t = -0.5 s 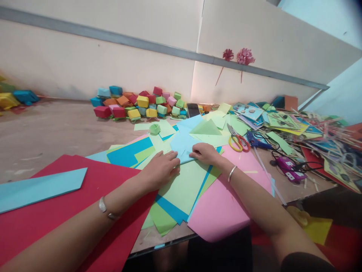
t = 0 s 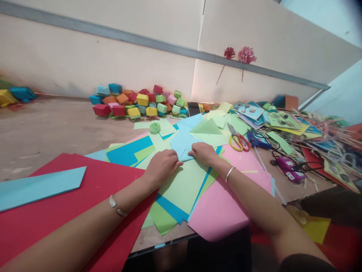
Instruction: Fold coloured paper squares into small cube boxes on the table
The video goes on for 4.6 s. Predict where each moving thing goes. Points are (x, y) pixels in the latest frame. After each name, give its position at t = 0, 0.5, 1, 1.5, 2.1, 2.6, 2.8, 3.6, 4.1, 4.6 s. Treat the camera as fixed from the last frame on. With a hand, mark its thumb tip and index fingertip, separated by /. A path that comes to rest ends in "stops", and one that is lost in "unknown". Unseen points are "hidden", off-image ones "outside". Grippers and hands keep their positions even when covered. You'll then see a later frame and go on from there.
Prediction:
light blue folded paper square: (184, 147) (183, 144) (183, 144) (183, 144) (186, 146) (192, 149) (189, 153) (183, 152) stops
left hand: (180, 162)/(175, 166) (181, 158)/(183, 156) (184, 163)/(186, 161) unknown
right hand: (188, 152)/(193, 153) (188, 152)/(193, 152) (187, 152)/(192, 152) (185, 154)/(191, 152) (200, 156)/(204, 152) (208, 150)/(202, 146) (207, 149)/(194, 145) (186, 163)/(180, 157) stops

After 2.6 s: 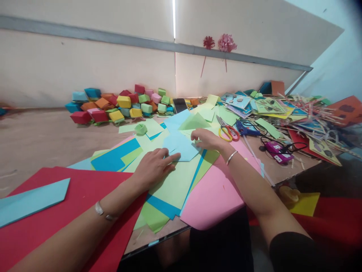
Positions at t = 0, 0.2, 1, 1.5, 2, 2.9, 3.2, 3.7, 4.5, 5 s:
light blue folded paper square: (181, 146) (179, 150) (172, 150) (172, 150) (172, 150) (170, 151) stops
left hand: (172, 163)/(176, 158) (168, 160)/(171, 159) (164, 166)/(172, 166) (162, 168)/(169, 164) (161, 168)/(170, 164) (162, 172)/(168, 169) (164, 171)/(165, 169) (162, 174)/(168, 169) (160, 169)/(164, 169) (156, 160)/(154, 163)
right hand: (198, 145)/(192, 142) (197, 143)/(184, 141) (177, 160)/(170, 155) stops

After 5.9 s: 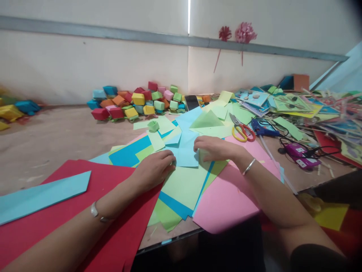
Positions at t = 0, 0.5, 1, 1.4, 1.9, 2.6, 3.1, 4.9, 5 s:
right hand: (203, 158)/(194, 155) (199, 163)/(195, 164) (190, 149)/(190, 153) (186, 150)/(186, 150) (187, 150)/(188, 151) (188, 149)/(187, 150) (198, 151)/(202, 150) (210, 142)/(195, 137) (208, 144)/(192, 139)

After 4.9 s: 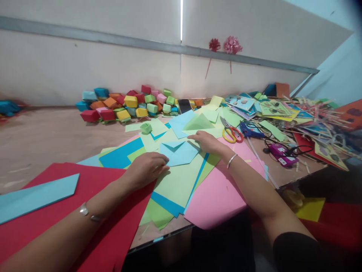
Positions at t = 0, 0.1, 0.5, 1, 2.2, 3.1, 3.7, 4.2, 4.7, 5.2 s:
right hand: (202, 143)/(188, 139) (200, 145)/(185, 141) (192, 155)/(180, 150) (185, 162)/(188, 162) (180, 154)/(189, 152) (180, 157)/(186, 154) (179, 157)/(185, 154) (179, 159)/(185, 153) (190, 157)/(194, 154) (194, 155)/(196, 153)

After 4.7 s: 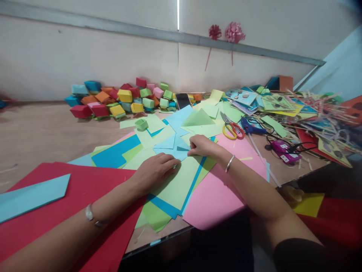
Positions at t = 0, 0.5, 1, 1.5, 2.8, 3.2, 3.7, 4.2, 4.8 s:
light blue folded paper square: (174, 147) (174, 147) (175, 147) (173, 149) (158, 146) (159, 146) (160, 146) (165, 142) (162, 142)
left hand: (175, 167)/(179, 164) (173, 168)/(177, 168) (172, 169)/(177, 169) (173, 169)/(169, 170) (161, 155)/(163, 144) (163, 160)/(163, 147) (163, 159)/(165, 148) (157, 148)/(164, 144) (164, 149)/(157, 150)
right hand: (188, 155)/(193, 151) (192, 153)/(195, 150) (181, 159)/(186, 145) (186, 155)/(186, 156) (173, 152)/(169, 155) (170, 152)/(167, 148) (172, 145)/(177, 148) (176, 142)/(181, 145) (174, 145)/(180, 142)

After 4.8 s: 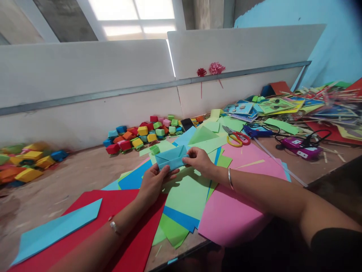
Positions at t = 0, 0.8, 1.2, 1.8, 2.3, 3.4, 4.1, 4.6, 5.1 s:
light blue folded paper square: (172, 158) (173, 163) (176, 165) (166, 158) (161, 164) (177, 162) (174, 170) (174, 174) (172, 175)
left hand: (174, 164)/(169, 166) (169, 165)/(166, 166) (164, 168)/(167, 162) (159, 157)/(166, 157) (167, 165)/(168, 160) (176, 170)/(174, 170) (176, 172)/(174, 171) (177, 174)/(173, 176) (171, 171)/(166, 177)
right hand: (182, 159)/(188, 156) (182, 163)/(181, 160) (187, 161)/(179, 159) (179, 161)/(179, 162) (175, 165)/(169, 163) (184, 154)/(182, 160) (180, 168)/(179, 175) (176, 173)/(178, 178) (175, 171)/(177, 176)

